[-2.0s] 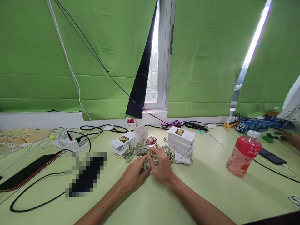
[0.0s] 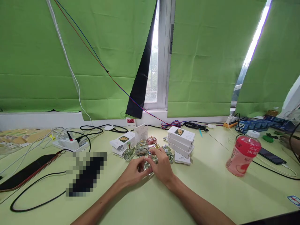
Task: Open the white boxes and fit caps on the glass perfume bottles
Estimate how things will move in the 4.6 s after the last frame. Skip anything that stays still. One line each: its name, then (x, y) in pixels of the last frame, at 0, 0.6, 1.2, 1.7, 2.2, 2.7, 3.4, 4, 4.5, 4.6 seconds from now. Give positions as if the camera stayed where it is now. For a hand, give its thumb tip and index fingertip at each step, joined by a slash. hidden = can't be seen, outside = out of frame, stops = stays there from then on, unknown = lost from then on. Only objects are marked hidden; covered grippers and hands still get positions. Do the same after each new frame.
left hand: (152, 168)/(146, 170) (148, 163)/(145, 165) (144, 170)/(146, 160) (146, 173)/(150, 158) (148, 171)/(150, 158) (148, 167)/(150, 157) (149, 167)/(149, 157) (146, 170)/(149, 155) stops

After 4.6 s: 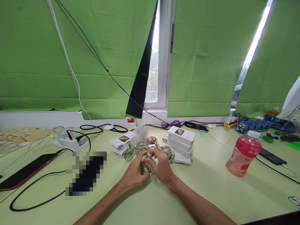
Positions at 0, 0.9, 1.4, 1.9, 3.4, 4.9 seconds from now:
left hand: (147, 170)/(151, 154) (148, 166)/(147, 164) (148, 167)/(150, 156) (147, 168)/(150, 155) (148, 167)/(150, 156) (147, 167)/(146, 165)

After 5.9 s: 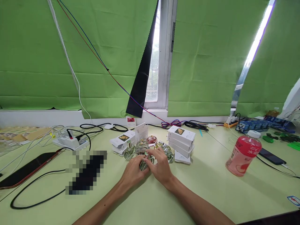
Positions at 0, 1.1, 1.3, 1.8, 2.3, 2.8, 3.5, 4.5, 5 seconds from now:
clear glass perfume bottle: (145, 163) (145, 163) (145, 163) (145, 163) (146, 163) (146, 163) (147, 163) (151, 158) (152, 158)
small silver perfume cap: (148, 154) (148, 154) (148, 154) (147, 155) (148, 154) (148, 153) (148, 153) (151, 149) (151, 149)
left hand: (148, 165)/(147, 164) (148, 165)/(147, 165) (148, 165)/(147, 165) (148, 164)/(146, 165) (148, 165)/(146, 166) (149, 165)/(147, 166) (152, 166)/(149, 155) (148, 163)/(147, 150) (138, 157)/(139, 155)
right hand: (146, 158)/(145, 153) (146, 157)/(144, 153) (145, 157)/(145, 154) (148, 157)/(143, 152) (147, 156)/(145, 153) (146, 156)/(146, 154) (154, 150)/(150, 149) (150, 157)/(151, 145) (148, 162)/(149, 146)

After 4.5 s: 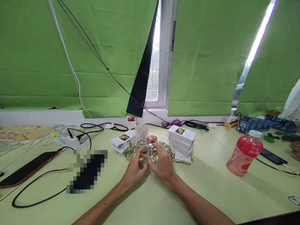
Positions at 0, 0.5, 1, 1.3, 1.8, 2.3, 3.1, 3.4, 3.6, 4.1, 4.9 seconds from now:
clear glass perfume bottle: (151, 157) (152, 157) (151, 158) (149, 158) (148, 159) (145, 160) (137, 154) (134, 152) (133, 152) (132, 151) (131, 150)
small silver perfume cap: (151, 149) (152, 149) (151, 149) (149, 149) (148, 150) (146, 151) (140, 149) hidden hidden hidden hidden
left hand: (148, 163)/(147, 150) (139, 156)/(140, 155) (140, 159)/(142, 160) (140, 160)/(143, 161) (140, 160)/(146, 156) (143, 153)/(146, 153) (140, 153)/(139, 147) (138, 151)/(136, 145) (137, 150)/(134, 144) (135, 148)/(129, 139) (134, 148)/(129, 139)
right hand: (151, 157)/(151, 145) (148, 161)/(150, 146) (146, 164)/(149, 145) (145, 165)/(149, 145) (143, 166)/(149, 145) (138, 170)/(148, 147) (145, 168)/(144, 151) (146, 166)/(144, 155) (146, 166)/(144, 156) (147, 166)/(144, 157) (148, 165)/(144, 159)

